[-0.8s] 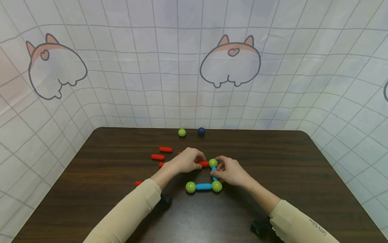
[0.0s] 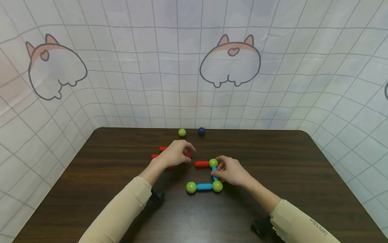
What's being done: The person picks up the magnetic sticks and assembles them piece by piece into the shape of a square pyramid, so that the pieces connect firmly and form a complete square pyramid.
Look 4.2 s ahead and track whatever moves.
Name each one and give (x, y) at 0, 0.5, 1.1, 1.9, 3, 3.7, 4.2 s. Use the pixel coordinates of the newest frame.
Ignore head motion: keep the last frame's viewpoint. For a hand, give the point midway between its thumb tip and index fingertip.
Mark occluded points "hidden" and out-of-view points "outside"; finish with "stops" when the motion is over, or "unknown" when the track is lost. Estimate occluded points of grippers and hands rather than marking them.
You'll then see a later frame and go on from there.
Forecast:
green magnetic ball: (182, 133) (182, 133) (182, 133) (182, 134) (186, 143) (190, 157) (190, 164)
left hand: (193, 154) (187, 144) (182, 134) (183, 133) (190, 142) (193, 156) (193, 164)

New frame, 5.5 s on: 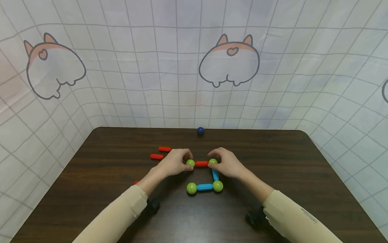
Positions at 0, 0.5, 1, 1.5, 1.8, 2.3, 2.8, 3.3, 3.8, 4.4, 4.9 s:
green magnetic ball: (192, 188) (192, 188) (193, 185) (191, 178) (190, 171) (189, 168) (190, 167) hidden hidden hidden hidden
green magnetic ball: (218, 186) (219, 188) (219, 192) (212, 194) (204, 193) (194, 192) (193, 190) stops
green magnetic ball: (213, 162) (216, 163) (221, 170) (226, 177) (225, 181) (220, 187) stops
green magnetic ball: (190, 164) (192, 163) (200, 163) (206, 161) (211, 160) (213, 164) stops
blue magnetic stick: (205, 187) (205, 188) (206, 189) (201, 186) (196, 181) (191, 179) (191, 177) stops
blue magnetic stick: (216, 175) (217, 175) (220, 179) (219, 184) (215, 186) (207, 189) (206, 188) stops
red magnetic stick: (202, 164) (204, 164) (209, 165) (214, 167) (216, 168) (216, 174) stops
red magnetic stick: hidden hidden (168, 166) (168, 166) (169, 166) (177, 160) (192, 155) (201, 159) (203, 163) stops
left hand: (192, 162) (182, 161) (171, 163) (169, 166) (170, 167) (180, 161) (194, 155) (203, 159) (204, 162) (205, 163) (202, 160)
right hand: (208, 159) (209, 162) (215, 164) (217, 164) (217, 165) (214, 164) (212, 165) stops

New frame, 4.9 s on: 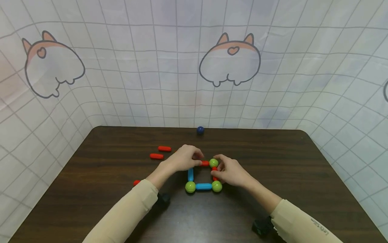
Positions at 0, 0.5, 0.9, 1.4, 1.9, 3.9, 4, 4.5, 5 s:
red magnetic stick: (156, 156) (156, 156) (156, 156) (156, 156) (159, 156) (179, 156) (181, 156) (188, 155) (191, 156)
left hand: (202, 159) (184, 152) (168, 149) (161, 152) (161, 155) (181, 157) (183, 157) (189, 156) (191, 156)

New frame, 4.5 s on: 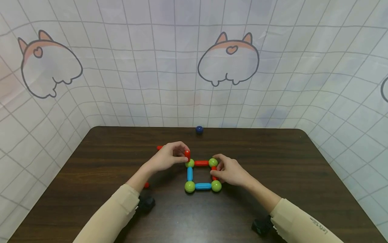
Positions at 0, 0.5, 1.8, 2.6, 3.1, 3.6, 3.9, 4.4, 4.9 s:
green magnetic ball: (190, 163) (190, 163) (194, 162) (208, 161) (211, 161) (213, 161) stops
green magnetic ball: (190, 186) (190, 186) (185, 182) (186, 169) (188, 165) (189, 163) stops
green magnetic ball: (216, 186) (216, 186) (210, 192) (196, 191) (194, 189) (193, 186) stops
green magnetic ball: (213, 163) (213, 163) hidden (220, 181) (219, 182) stops
blue magnetic stick: (190, 174) (190, 174) (190, 171) (197, 165) (200, 163) (201, 162) stops
blue magnetic stick: (203, 186) (203, 186) (197, 186) (191, 179) (191, 176) (191, 174) stops
red magnetic stick: (214, 173) (214, 173) (213, 180) (209, 186) (206, 186) stops
red magnetic stick: (201, 163) (201, 163) (204, 165) (213, 170) stops
red magnetic stick: (187, 155) (190, 155) (195, 154) (209, 153) (213, 153) (214, 153) stops
red magnetic stick: (147, 185) (147, 185) (147, 185) (147, 185) (147, 185) (142, 182) (149, 179) (162, 168) (170, 160)
left hand: (188, 155) (190, 155) (178, 160) (161, 167) (150, 178) (146, 181) (152, 178) (163, 169) (171, 161)

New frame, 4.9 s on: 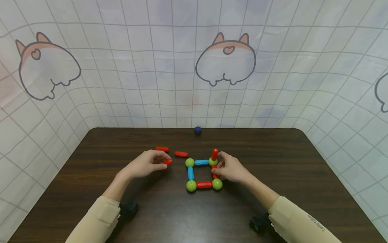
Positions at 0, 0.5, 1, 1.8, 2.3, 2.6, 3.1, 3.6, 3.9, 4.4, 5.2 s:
green magnetic ball: (213, 162) (213, 162) (213, 162) (213, 162) (213, 162) (213, 162) (213, 162) (217, 163) (217, 163) (220, 172) (221, 176)
green magnetic ball: (190, 163) (190, 163) (190, 163) (190, 163) (190, 163) (190, 163) (190, 163) (194, 160) (194, 160) (204, 156) (208, 157)
green magnetic ball: (191, 186) (191, 186) (191, 186) (191, 186) (191, 186) (191, 186) (191, 186) (190, 182) (188, 182) (186, 168) (187, 166)
green magnetic ball: (217, 184) (217, 184) (217, 184) (217, 184) (217, 184) (217, 184) (217, 184) (215, 185) (214, 187) (201, 187) (199, 186)
blue magnetic stick: (201, 163) (201, 163) (201, 163) (201, 163) (201, 163) (201, 163) (201, 163) (205, 162) (205, 162) (212, 164) (214, 166)
blue magnetic stick: (190, 173) (190, 173) (190, 173) (190, 173) (190, 173) (190, 173) (190, 173) (192, 170) (191, 170) (195, 162) (198, 161)
red magnetic stick: (204, 185) (204, 185) (204, 185) (204, 185) (204, 185) (204, 185) (204, 185) (203, 183) (201, 184) (193, 177) (192, 175)
red magnetic stick: (214, 172) (214, 172) (214, 172) (214, 172) (214, 172) (214, 172) (214, 172) (216, 173) (216, 174) (211, 180) (211, 180)
red magnetic stick: (215, 154) (215, 154) (215, 154) (215, 154) (215, 154) (215, 154) (215, 154) (219, 155) (219, 157) (223, 166) (223, 169)
red magnetic stick: (168, 162) (176, 156) (181, 154) (188, 153) (189, 154) (189, 154) (189, 154) (194, 152) (194, 152) (205, 149) (209, 149)
left hand: (169, 162) (177, 156) (183, 154) (190, 153) (190, 154) (190, 154) (191, 154) (188, 152) (185, 152) stops
right hand: (212, 162) (212, 163) (211, 162) (212, 162) (212, 162) (212, 162) (213, 163) (215, 161) (215, 162) (220, 171) (214, 157)

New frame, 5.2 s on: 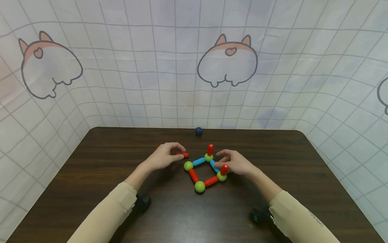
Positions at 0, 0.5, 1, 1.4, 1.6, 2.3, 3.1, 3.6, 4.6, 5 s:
green magnetic ball: (222, 177) (220, 181) (219, 183) (218, 183) (218, 183) (218, 183) (218, 183) (218, 183) (215, 182) (213, 184)
green magnetic ball: (209, 157) (213, 159) (215, 160) (215, 161) stops
green magnetic ball: (188, 166) (190, 163) (191, 162) (192, 161) (192, 161) (192, 161) (192, 161) (192, 161) (195, 156) (196, 156)
green magnetic ball: (200, 186) (195, 185) (193, 184) (193, 183) (193, 183) (193, 183) (193, 183) (193, 183) (190, 176) (188, 175)
blue magnetic stick: (199, 161) (202, 161) (204, 161) (203, 161) (203, 161) (203, 161) (203, 161) (203, 161) (207, 158) (207, 159)
red magnetic stick: (193, 175) (193, 174) (193, 172) (192, 172) (192, 172) (192, 172) (192, 172) (192, 172) (193, 165) (192, 165)
red magnetic stick: (212, 181) (208, 183) (207, 183) (206, 183) (206, 183) (206, 183) (206, 183) (206, 183) (202, 179) (200, 179)
red magnetic stick: (224, 170) (223, 175) (222, 176) (220, 177) (220, 177) (220, 177) (220, 177) (220, 177) (217, 176) (214, 178)
red magnetic stick: (210, 150) (214, 152) (217, 153) (217, 153) (217, 153) (217, 153) (217, 153) (217, 153) (220, 153) (220, 155)
red magnetic stick: (186, 155) (186, 155) (184, 154) (184, 156) (183, 155) (183, 149) (188, 151) (190, 151) (195, 147) (196, 148)

